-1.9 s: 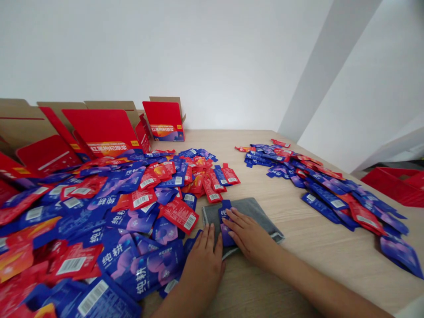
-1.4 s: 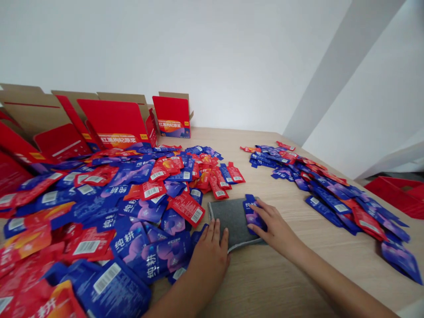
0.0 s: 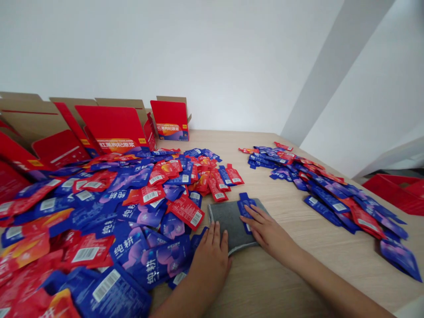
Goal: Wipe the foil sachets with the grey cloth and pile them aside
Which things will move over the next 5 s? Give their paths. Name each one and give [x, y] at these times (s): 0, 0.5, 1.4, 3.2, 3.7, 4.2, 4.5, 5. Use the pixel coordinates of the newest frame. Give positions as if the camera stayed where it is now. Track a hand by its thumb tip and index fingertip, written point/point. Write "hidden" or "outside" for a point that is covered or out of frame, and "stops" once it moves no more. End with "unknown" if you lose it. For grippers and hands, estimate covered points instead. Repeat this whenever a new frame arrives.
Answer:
blue foil sachet: [248, 213] [239, 218] [246, 216] [232, 167] stops
blue foil sachet: hidden hidden hidden [253, 159] [254, 163] [249, 188] [239, 212] [249, 206]
right hand: [253, 228]/[239, 218] [249, 239]/[234, 227] [256, 204]/[251, 190] [252, 161]/[257, 156] [255, 162]/[254, 161] [257, 192]/[249, 189] [246, 214]/[237, 207] [257, 222]/[244, 212]

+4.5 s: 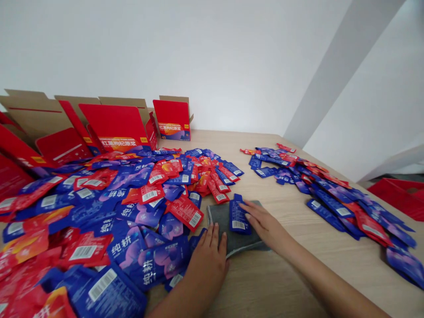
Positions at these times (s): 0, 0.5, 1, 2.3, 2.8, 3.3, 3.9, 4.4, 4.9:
blue foil sachet: [238, 215] [249, 209] [237, 216] [244, 202] [249, 214] [251, 174] [223, 166] [233, 170] [233, 170]
right hand: [245, 217]/[236, 209] [257, 225]/[244, 215] [241, 229]/[230, 220] [240, 217]/[236, 204] [254, 228]/[245, 216] [245, 183]/[245, 177] [221, 166]/[220, 163] [256, 174]/[264, 167] [259, 174]/[263, 173]

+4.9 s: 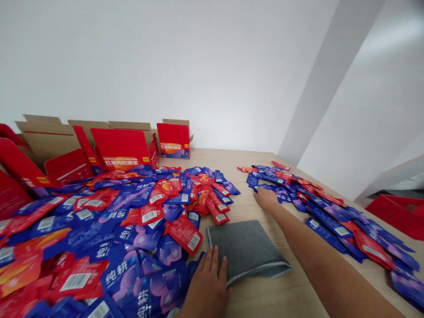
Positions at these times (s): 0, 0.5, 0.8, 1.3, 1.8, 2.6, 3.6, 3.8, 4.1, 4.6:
blue foil sachet: [264, 188] [260, 191] [259, 211] [237, 244] [255, 238] [257, 236] [244, 222] [246, 222] [240, 242] [253, 201]
right hand: [258, 193]/[262, 192] [265, 199]/[264, 199] [271, 225]/[268, 222] [241, 264]/[232, 250] [260, 247]/[248, 238] [263, 258]/[254, 244] [247, 239]/[239, 231] [255, 255]/[244, 254] [255, 270]/[239, 253] [250, 212]/[248, 206]

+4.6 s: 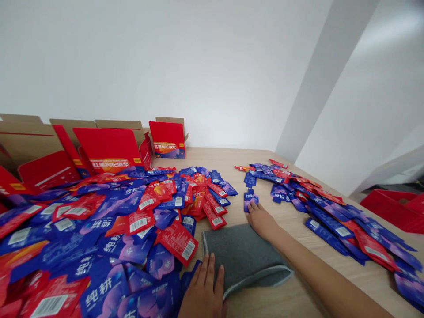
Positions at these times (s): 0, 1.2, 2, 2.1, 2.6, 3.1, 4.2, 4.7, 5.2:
blue foil sachet: [250, 201] [226, 187] stops
blue foil sachet: [250, 179] [250, 179] [253, 197] [251, 194] [244, 263] [256, 257] [259, 252] [257, 257] [251, 258]
left hand: [219, 295]/[222, 268] [218, 286]/[221, 267] [223, 295]/[224, 267] [222, 295]/[224, 267] [224, 296]/[224, 268] stops
right hand: [247, 213]/[245, 207] [241, 188]/[244, 183] [251, 201]/[258, 191] [249, 199]/[255, 188] [254, 251]/[244, 237] [251, 261]/[238, 247] [266, 261]/[246, 243] [270, 256]/[247, 239] [249, 244]/[251, 234]

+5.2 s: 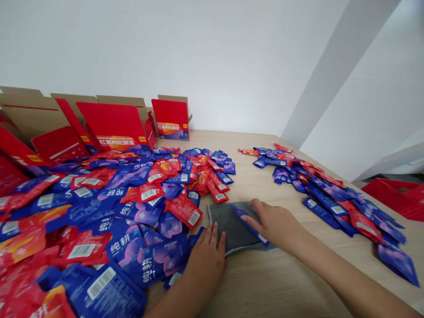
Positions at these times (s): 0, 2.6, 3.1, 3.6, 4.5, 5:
blue foil sachet: [250, 225] [236, 166] stops
blue foil sachet: hidden [266, 161] [263, 165] [234, 228] [250, 218] [233, 223]
right hand: [249, 214]/[251, 208] [248, 164]/[247, 163] [266, 170]/[261, 168] [255, 240]/[237, 234] [254, 218]/[246, 203] [239, 236]/[229, 223]

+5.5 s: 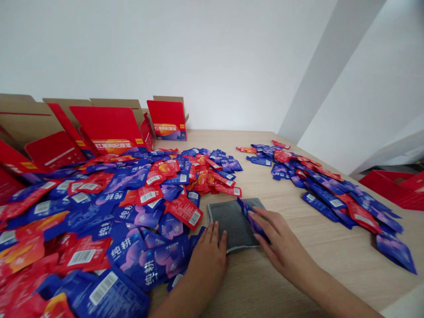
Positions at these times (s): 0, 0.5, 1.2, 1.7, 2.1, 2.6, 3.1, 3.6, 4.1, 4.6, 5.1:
blue foil sachet: [252, 219] [230, 218] [253, 223] [250, 188] [231, 175] [234, 179] stops
blue foil sachet: [260, 161] [260, 161] [260, 161] [260, 161] [260, 161] [257, 158] [252, 168] [268, 198] [247, 218] [253, 223] [249, 222]
left hand: [224, 251]/[226, 232] [224, 252]/[226, 232] [224, 252]/[226, 232] [224, 253]/[225, 233] [220, 242]/[223, 233] unknown
right hand: [260, 235]/[248, 214] [234, 235]/[227, 221] [264, 229]/[252, 213] [254, 200]/[248, 193] [233, 188]/[228, 175] [247, 163]/[245, 158] [253, 172]/[253, 171] [271, 191]/[266, 185] [249, 233]/[238, 218] [257, 229]/[244, 211] [255, 232]/[244, 217]

